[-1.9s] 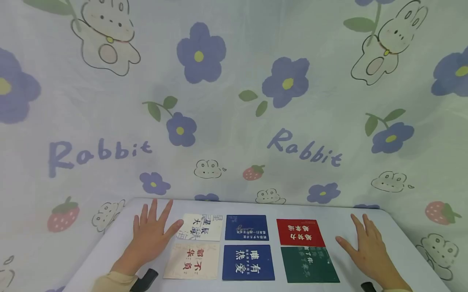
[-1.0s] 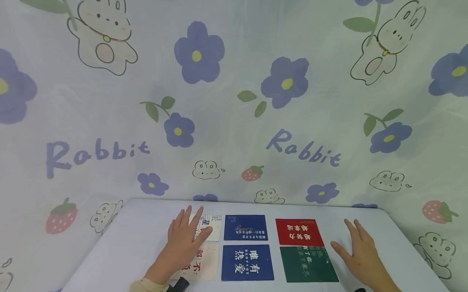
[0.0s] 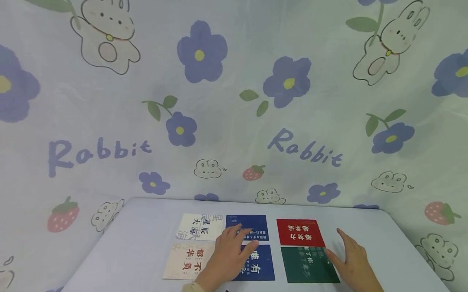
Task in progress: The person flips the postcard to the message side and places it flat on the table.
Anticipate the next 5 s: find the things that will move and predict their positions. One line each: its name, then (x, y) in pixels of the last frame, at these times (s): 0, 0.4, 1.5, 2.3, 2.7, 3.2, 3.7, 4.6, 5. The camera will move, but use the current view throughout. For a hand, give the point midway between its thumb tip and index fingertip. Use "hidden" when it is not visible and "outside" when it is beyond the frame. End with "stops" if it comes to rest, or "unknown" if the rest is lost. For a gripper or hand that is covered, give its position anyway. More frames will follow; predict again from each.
left hand: (247, 238) (259, 241) (275, 258) (279, 267) (281, 265) (282, 263) (280, 257) (276, 251) (276, 250)
right hand: (326, 243) (324, 245) (324, 255) (322, 261) (320, 261) (323, 263) (325, 262) (327, 257) (328, 257)

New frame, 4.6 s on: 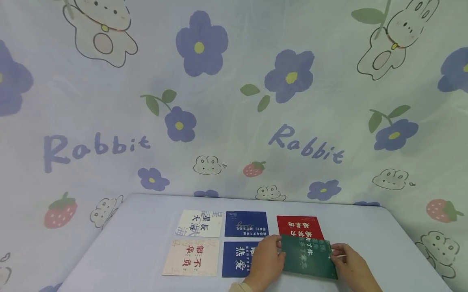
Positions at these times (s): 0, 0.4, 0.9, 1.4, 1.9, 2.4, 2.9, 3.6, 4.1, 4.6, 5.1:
green postcard with white back: (309, 257) (308, 256) (309, 254) (309, 251) (310, 248) stops
right hand: (327, 255) (328, 254) (329, 251) (329, 251) (330, 251) (332, 248) (332, 248) (330, 248) (333, 248) stops

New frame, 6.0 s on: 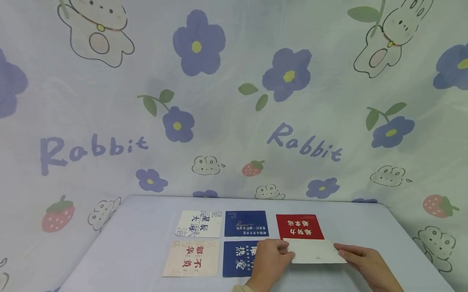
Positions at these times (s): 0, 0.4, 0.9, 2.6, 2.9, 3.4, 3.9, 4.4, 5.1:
green postcard with white back: (314, 251) (313, 253) (312, 256) (308, 259) stops
left hand: (285, 252) (285, 255) (285, 259) (284, 268) (284, 267) (284, 264) (280, 249) (276, 240) (276, 226)
right hand: (331, 250) (329, 255) (328, 258) (326, 260) (327, 261) (327, 258) (327, 253) (321, 242) (315, 225)

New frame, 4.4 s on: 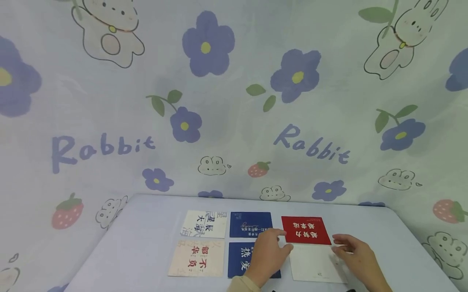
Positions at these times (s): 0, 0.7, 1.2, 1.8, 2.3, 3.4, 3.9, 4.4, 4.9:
left hand: (282, 242) (282, 228) (286, 224) (285, 230) (287, 231) (285, 228) (284, 225) (278, 222) (276, 219)
right hand: (328, 245) (321, 228) (317, 225) (314, 228) (312, 229) (319, 227) stops

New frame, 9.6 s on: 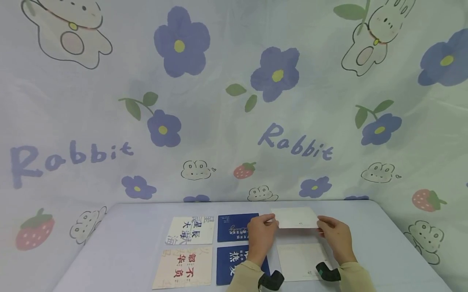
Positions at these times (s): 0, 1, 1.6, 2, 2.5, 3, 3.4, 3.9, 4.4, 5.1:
left hand: (269, 220) (268, 224) (269, 227) (269, 228) (269, 230) (270, 232) (270, 233) (271, 233) (272, 233) (273, 225)
right hand: (313, 222) (311, 224) (310, 225) (310, 228) (310, 229) (308, 231) (308, 232) (308, 232) (308, 231) (298, 227)

